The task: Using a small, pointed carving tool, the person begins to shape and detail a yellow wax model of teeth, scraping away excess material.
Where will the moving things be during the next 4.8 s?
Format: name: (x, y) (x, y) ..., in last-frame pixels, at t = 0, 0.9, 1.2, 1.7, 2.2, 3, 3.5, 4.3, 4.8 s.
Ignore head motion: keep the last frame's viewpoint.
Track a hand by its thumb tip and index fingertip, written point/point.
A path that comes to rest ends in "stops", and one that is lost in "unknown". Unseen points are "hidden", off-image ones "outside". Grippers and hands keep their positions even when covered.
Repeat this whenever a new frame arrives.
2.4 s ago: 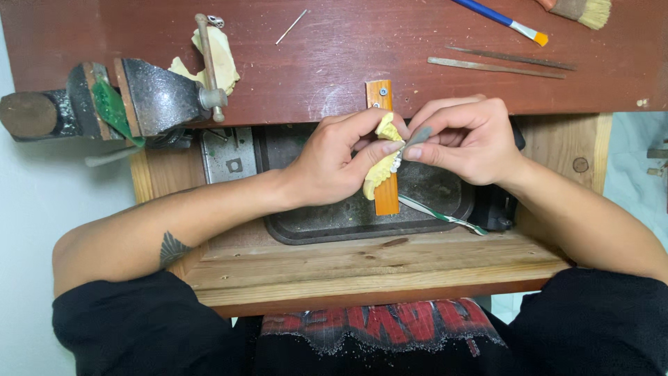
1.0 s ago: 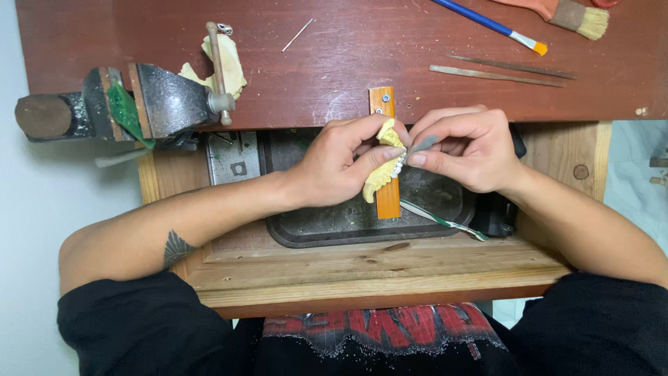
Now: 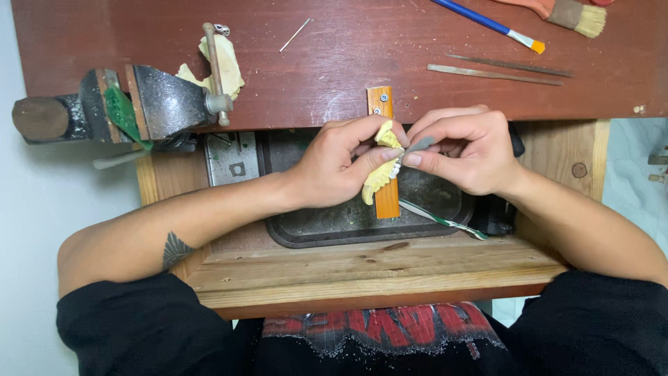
yellow dental model with silver teeth: (385, 167) (385, 164) (387, 162) (386, 163) (389, 163) (392, 162) (399, 204) (412, 183) (413, 185)
folded gray sandpaper strip: (420, 145) (417, 149) (423, 146) (420, 150) (421, 146) (435, 180) (432, 212) (431, 205) (431, 206)
left hand: (395, 148)/(409, 135) (394, 146)/(405, 139) (399, 146)/(407, 143) (398, 146)/(401, 148) (397, 148)/(403, 146) (390, 149)/(395, 116) (402, 188)/(410, 149) (392, 193)/(397, 168) (387, 188)/(398, 168)
right hand: (404, 158)/(410, 156) (402, 160)/(410, 156) (403, 158)/(410, 156) (402, 159)/(410, 156) (404, 156)/(410, 154) (419, 186)/(423, 180) (423, 200)/(413, 197) (435, 186)/(426, 181) (437, 190)/(428, 187)

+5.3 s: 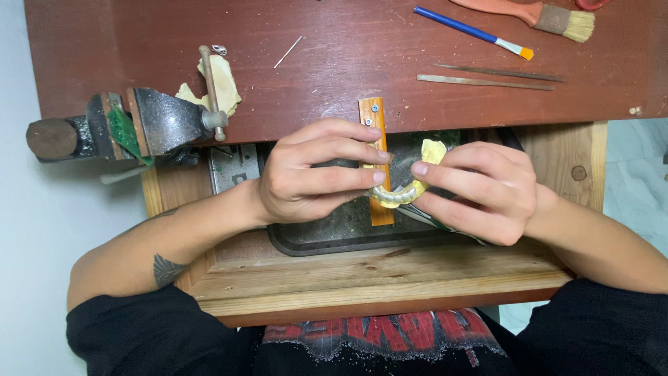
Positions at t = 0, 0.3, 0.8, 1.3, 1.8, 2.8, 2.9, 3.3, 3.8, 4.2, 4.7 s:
yellow dental model with silver teeth: (403, 193) (404, 193) (405, 196) (402, 195) (401, 187) (402, 189) (403, 189) (404, 194) (389, 163) (388, 156) (376, 172)
folded gray sandpaper strip: (420, 214) (418, 215) (417, 219) (414, 222) (421, 207) (419, 214) (419, 214) (418, 218) (422, 169) (409, 101) (409, 101)
left hand: (370, 190)/(381, 176) (370, 190)/(380, 174) (369, 188)/(379, 178) (367, 184)/(377, 175) (370, 195)/(377, 177) (374, 211)/(383, 194) (372, 211)/(385, 194) (373, 212)/(380, 192) (380, 201)/(381, 191) (390, 184)/(381, 171) (392, 183)/(387, 149)
right hand: (430, 198)/(419, 195) (429, 201)/(419, 196) (423, 207)/(416, 202) (423, 210)/(411, 206) (424, 192)/(413, 184) (424, 201)/(410, 190) (424, 203)/(410, 191) (422, 205)/(412, 196) (433, 165)/(427, 154) (446, 80)/(442, 64) (495, 78)/(497, 59)

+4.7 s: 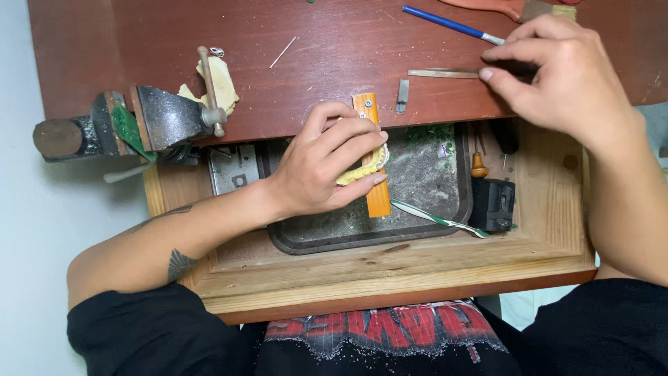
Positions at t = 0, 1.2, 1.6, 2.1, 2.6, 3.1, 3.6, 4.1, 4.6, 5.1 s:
dark pointed needle file: hidden (415, 161) (412, 162) (416, 161) (417, 158) (415, 161) (413, 160) (408, 159) (409, 157) (425, 152)
right hand: (484, 71)/(485, 53) (441, 172)/(424, 163) (438, 171)/(421, 163) (438, 168)/(420, 159) (438, 167)/(421, 159) (436, 168)/(419, 160) (435, 168)/(417, 160) (435, 167)/(418, 159) (436, 163)/(419, 158) (435, 158)/(425, 149)

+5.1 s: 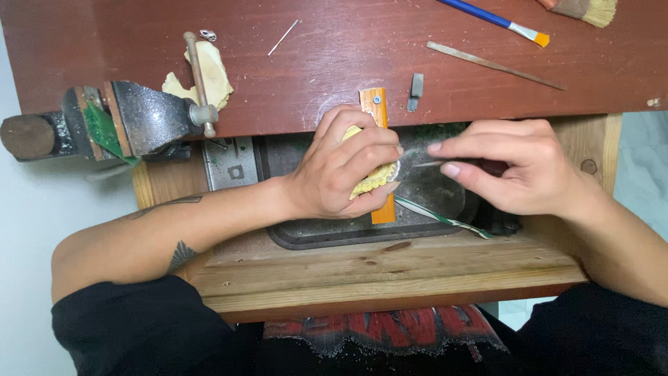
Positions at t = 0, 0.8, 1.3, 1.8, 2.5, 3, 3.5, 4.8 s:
dark pointed needle file: (440, 162) (424, 163) (423, 166) (421, 170) (413, 169) (413, 166) (417, 170) (420, 168)
right hand: (449, 163)/(438, 153) (420, 169)/(411, 162) (423, 169)/(414, 162) (426, 165)/(417, 165) stops

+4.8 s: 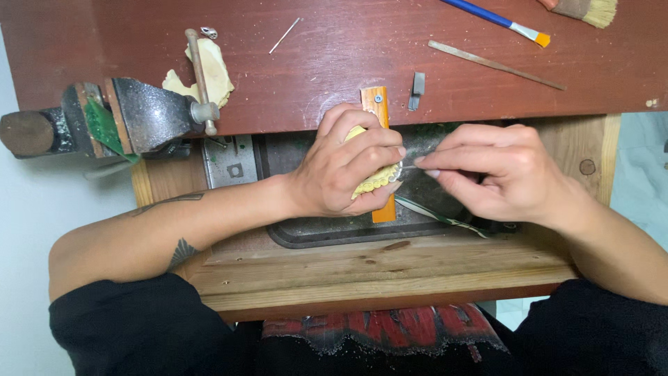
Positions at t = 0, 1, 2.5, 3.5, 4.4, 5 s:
dark pointed needle file: (421, 167) (402, 166) (415, 168) (404, 167) (402, 166) (431, 170)
right hand: (429, 167)/(417, 164) (428, 179)/(414, 167) (439, 176)/(424, 169) (426, 171)/(415, 167) (425, 171)/(412, 167) (442, 167)/(435, 163)

